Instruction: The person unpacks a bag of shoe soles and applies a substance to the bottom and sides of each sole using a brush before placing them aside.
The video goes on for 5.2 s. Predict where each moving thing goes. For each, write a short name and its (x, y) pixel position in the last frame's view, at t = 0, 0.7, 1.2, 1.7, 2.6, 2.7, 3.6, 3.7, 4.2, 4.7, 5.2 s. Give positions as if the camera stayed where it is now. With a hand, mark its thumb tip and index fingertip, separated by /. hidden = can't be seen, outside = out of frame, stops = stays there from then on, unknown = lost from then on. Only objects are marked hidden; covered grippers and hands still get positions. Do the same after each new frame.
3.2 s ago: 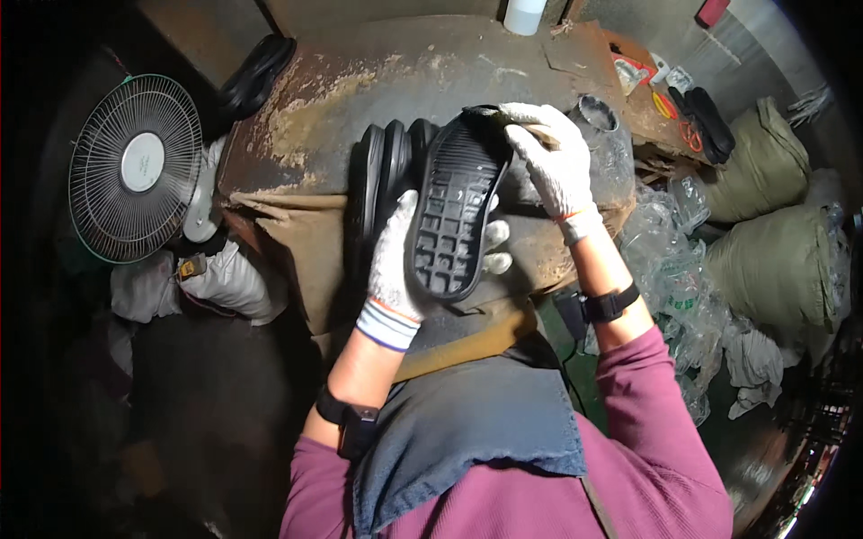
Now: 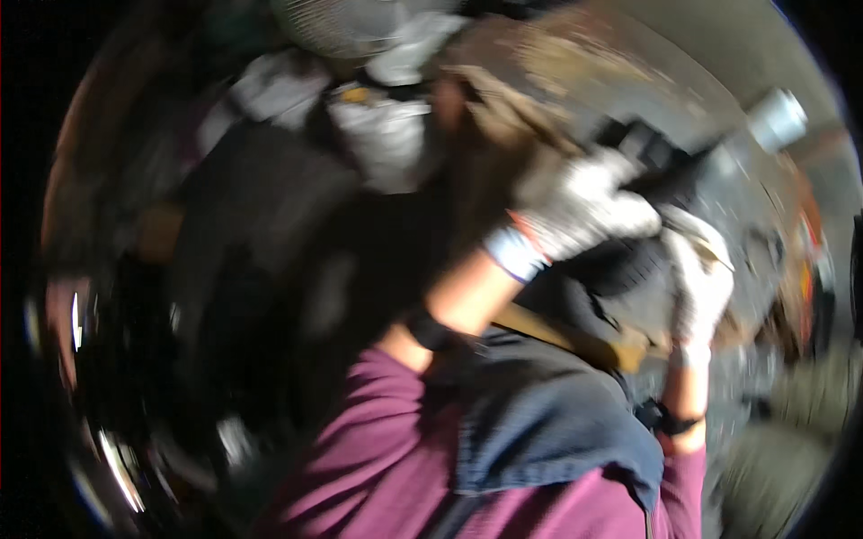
small brush: (685, 232) (713, 190) (789, 247) (778, 253) (790, 259) (803, 260) (692, 228) (673, 252) (729, 232) (745, 199) (730, 208)
black shoe sole: (654, 189) (207, 301) hidden hidden hidden hidden hidden hidden hidden hidden hidden
black shoe sole: (591, 164) (591, 164) (594, 171) (587, 129) (592, 129) (584, 94) (671, 210) (659, 192) (679, 209) (670, 236) (660, 234)
left hand: (629, 228)/(636, 195) (226, 301)/(227, 259) (581, 191)/(572, 148) (578, 152)/(570, 106) (580, 163)/(569, 121) (575, 133)/(569, 119) (642, 177)/(685, 219) (631, 163)/(671, 194) (650, 182)/(664, 214) (647, 194)/(672, 249) (634, 189)/(674, 239)
right hand: (669, 237)/(670, 218) (740, 223)/(735, 205) (802, 271)/(801, 256) (780, 253)/(781, 252) (799, 275)/(797, 264) (805, 273)/(805, 264) (694, 238)/(696, 223) (681, 259)/(683, 243) (729, 230)/(729, 219) (737, 203)/(741, 192) (720, 212)/(723, 198)

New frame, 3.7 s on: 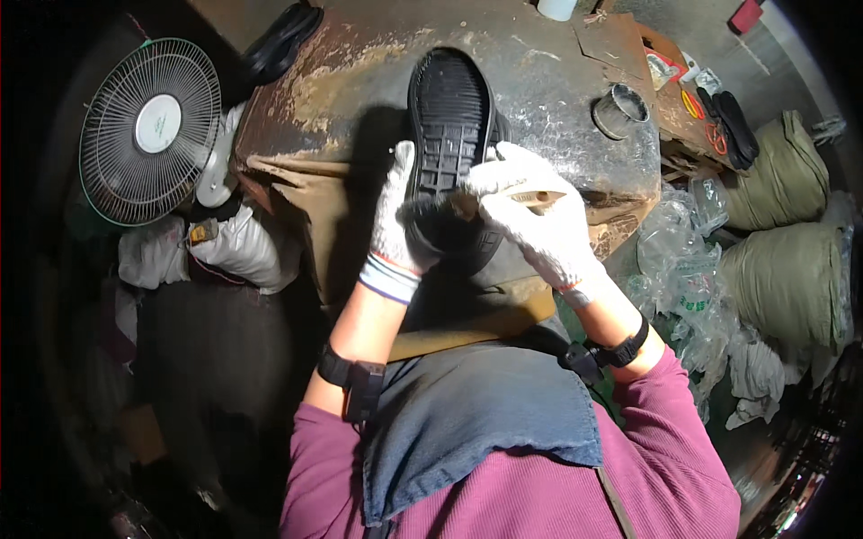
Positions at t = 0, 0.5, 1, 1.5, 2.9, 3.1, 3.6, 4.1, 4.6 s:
small brush: (475, 205) (536, 135) (535, 90) (526, 110) (436, 211) (469, 165) (474, 63) (518, 34) (638, 75)
black shoe sole: (448, 151) (470, 154) (475, 188) (465, 192) (406, 139) (413, 166) (351, 231) hidden hidden
left hand: (405, 147)/(465, 142) (422, 154)/(463, 168) (421, 169)/(489, 196) (411, 173)/(486, 185) (384, 188)/(394, 154) (398, 205)/(408, 170) (323, 217)/(392, 209) (227, 311)/(210, 301) (417, 213)/(390, 169)
right hand: (488, 206)/(481, 189) (533, 134)/(528, 123) (529, 100)/(525, 87) (517, 123)/(512, 107) (429, 222)/(424, 203) (451, 171)/(450, 153) (483, 56)/(477, 47) (573, 34)/(549, 18) (673, 86)/(660, 71)

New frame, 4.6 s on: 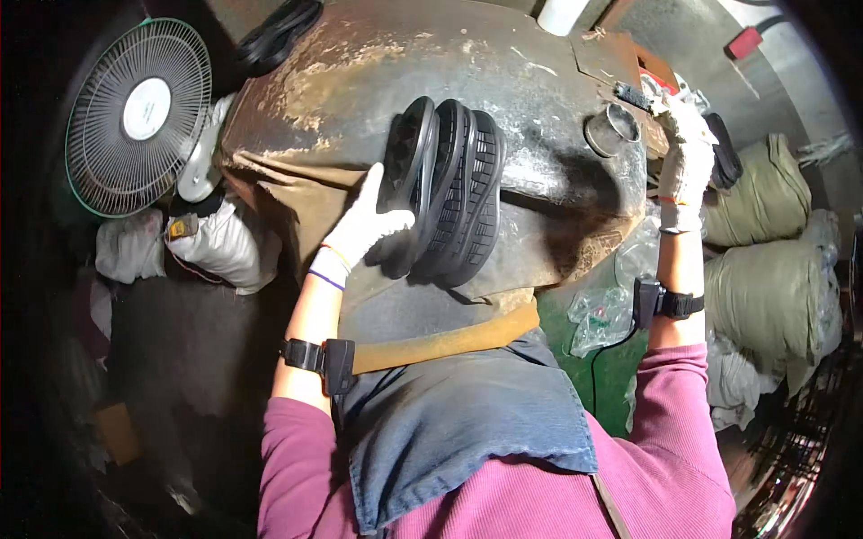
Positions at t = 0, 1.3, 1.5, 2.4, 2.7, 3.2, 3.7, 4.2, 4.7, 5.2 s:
small brush: (643, 101) (574, 102) (532, 128) (587, 131) (572, 122) (560, 124) (485, 140) (457, 265) (476, 217) (512, 139)
black shoe sole: (409, 186) (515, 181) (503, 190) (494, 183) (489, 195) (486, 196) (467, 194) (420, 150) (464, 139) (376, 267)
left hand: (410, 219)/(383, 171) (460, 159)/(521, 172) (450, 164)/(516, 175) (479, 205)/(487, 190) (438, 178)/(494, 196) (436, 171)/(507, 183) (424, 178)/(491, 177) (368, 154)/(455, 151) (422, 175)/(427, 160) (354, 278)/(381, 270)
right hand: (676, 116)/(665, 99) (601, 111)/(592, 91) (554, 131)/(549, 117) (585, 130)/(584, 121) (567, 126)/(565, 117) (548, 125)/(550, 114) (501, 159)/(493, 140) (481, 277)/(467, 254) (455, 234)/(452, 212) (526, 133)/(516, 122)

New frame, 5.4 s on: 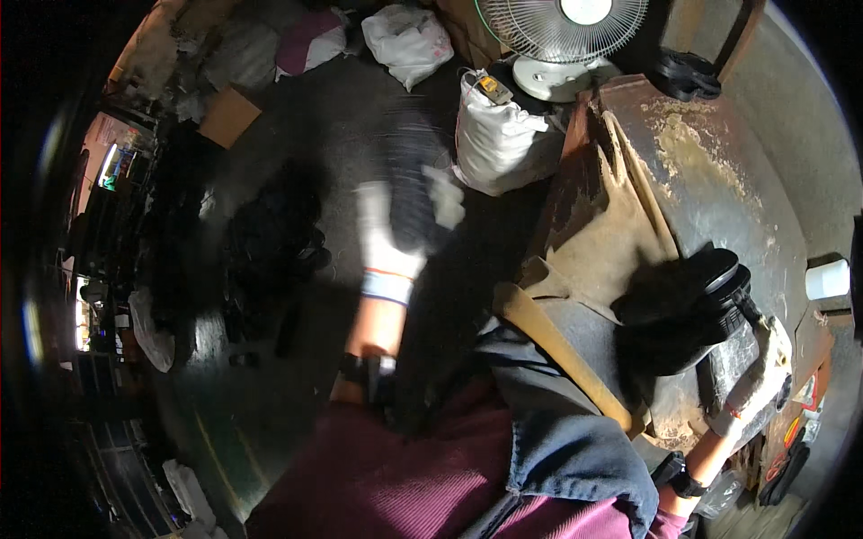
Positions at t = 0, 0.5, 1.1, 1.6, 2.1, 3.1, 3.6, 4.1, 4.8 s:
small brush: (755, 318) (772, 320) (786, 396) (777, 378) (808, 383) (719, 364) (750, 362) (778, 343) (745, 326)
black shoe sole: hidden (690, 281) (759, 262) (703, 283) (755, 271) (757, 326) (760, 341) (749, 362) (743, 339)
left hand: (363, 195)/(422, 179) (653, 278)/(660, 243) (691, 256)/(731, 206) (662, 284)/(683, 243) (703, 222)/(719, 266) (720, 265)/(737, 301) (726, 295)/(729, 301) (708, 300)/(707, 344) (701, 276)/(716, 328)
right hand: (773, 334)/(773, 321) (777, 361)/(786, 347) (790, 397)/(793, 394) (776, 384)/(778, 379) (795, 396)/(803, 392) (716, 375)/(720, 368) (749, 363)/(754, 352) (772, 337)/(778, 331) (738, 328)/(745, 317)

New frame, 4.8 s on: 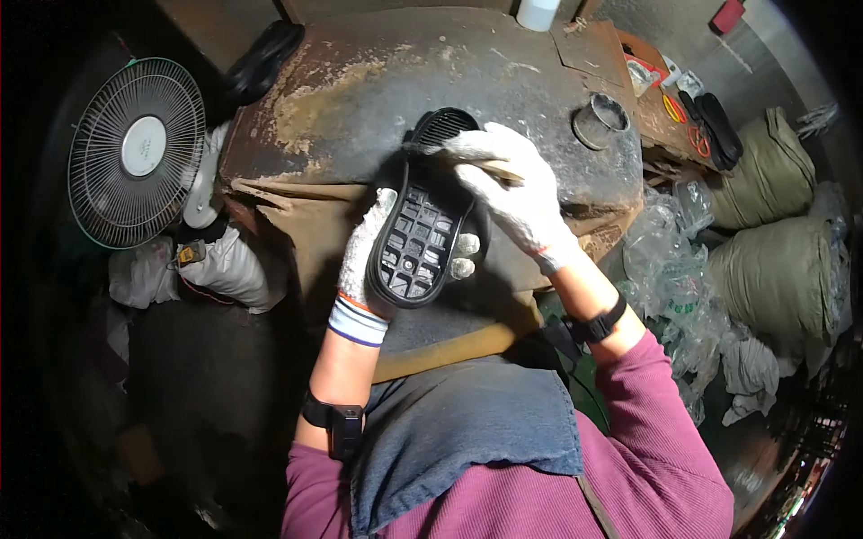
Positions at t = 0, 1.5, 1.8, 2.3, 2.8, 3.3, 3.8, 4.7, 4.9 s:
small brush: (465, 159) (433, 209) (513, 141) (481, 121) (568, 86) (611, 111) (629, 85) (478, 243) (498, 239)
black shoe sole: (425, 209) (397, 188) (434, 205) (200, 464) hidden hidden hidden hidden hidden
black shoe sole: hidden hidden hidden hidden (421, 191) (370, 147) (421, 139) (446, 157) (453, 157)
left hand: (383, 191)/(453, 193) (398, 180)/(405, 170) (437, 221)/(431, 220) (209, 479)/(195, 431) (418, 243)/(383, 195) (375, 201)/(348, 154) (368, 144)/(451, 130) (400, 161)/(455, 156) (433, 193)/(439, 155)
right hand: (461, 171)/(456, 154) (414, 224)/(412, 202) (499, 148)/(495, 130) (503, 111)/(491, 101) (601, 96)/(594, 83) (614, 113)/(614, 113) (646, 108)/(640, 96) (485, 251)/(479, 232) (496, 243)/(491, 225)

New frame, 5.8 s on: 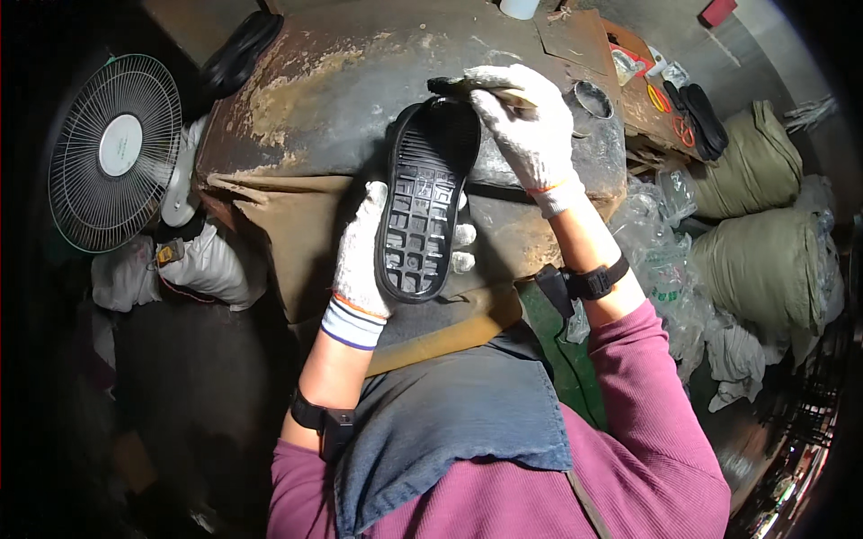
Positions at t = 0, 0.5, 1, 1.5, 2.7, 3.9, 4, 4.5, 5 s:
small brush: (479, 92) (474, 110) (403, 233) (416, 235) (459, 111) (579, 95) (580, 100) hidden hidden
black shoe sole: (426, 199) (419, 202) (392, 187) (382, 148) hidden hidden hidden hidden hidden
black shoe sole: (415, 192) (415, 192) (415, 192) (415, 192) (415, 192) (331, 144) (336, 141) (321, 132) (323, 143)
left hand: (372, 188)/(443, 183) (366, 197)/(438, 187) (339, 194)/(406, 168) (320, 179)/(363, 172) (216, 345)/(213, 352) (305, 167)/(327, 134) (360, 155)/(353, 152) (345, 138)/(324, 118) (317, 151)/(393, 128)
right hand: (477, 101)/(474, 88) (470, 133)/(464, 113) (421, 251)/(404, 231) (413, 249)/(406, 238) (496, 98)/(487, 88) (580, 101)/(585, 98) (574, 99)/(566, 96) (597, 77)/(592, 69) (608, 118)/(604, 104)

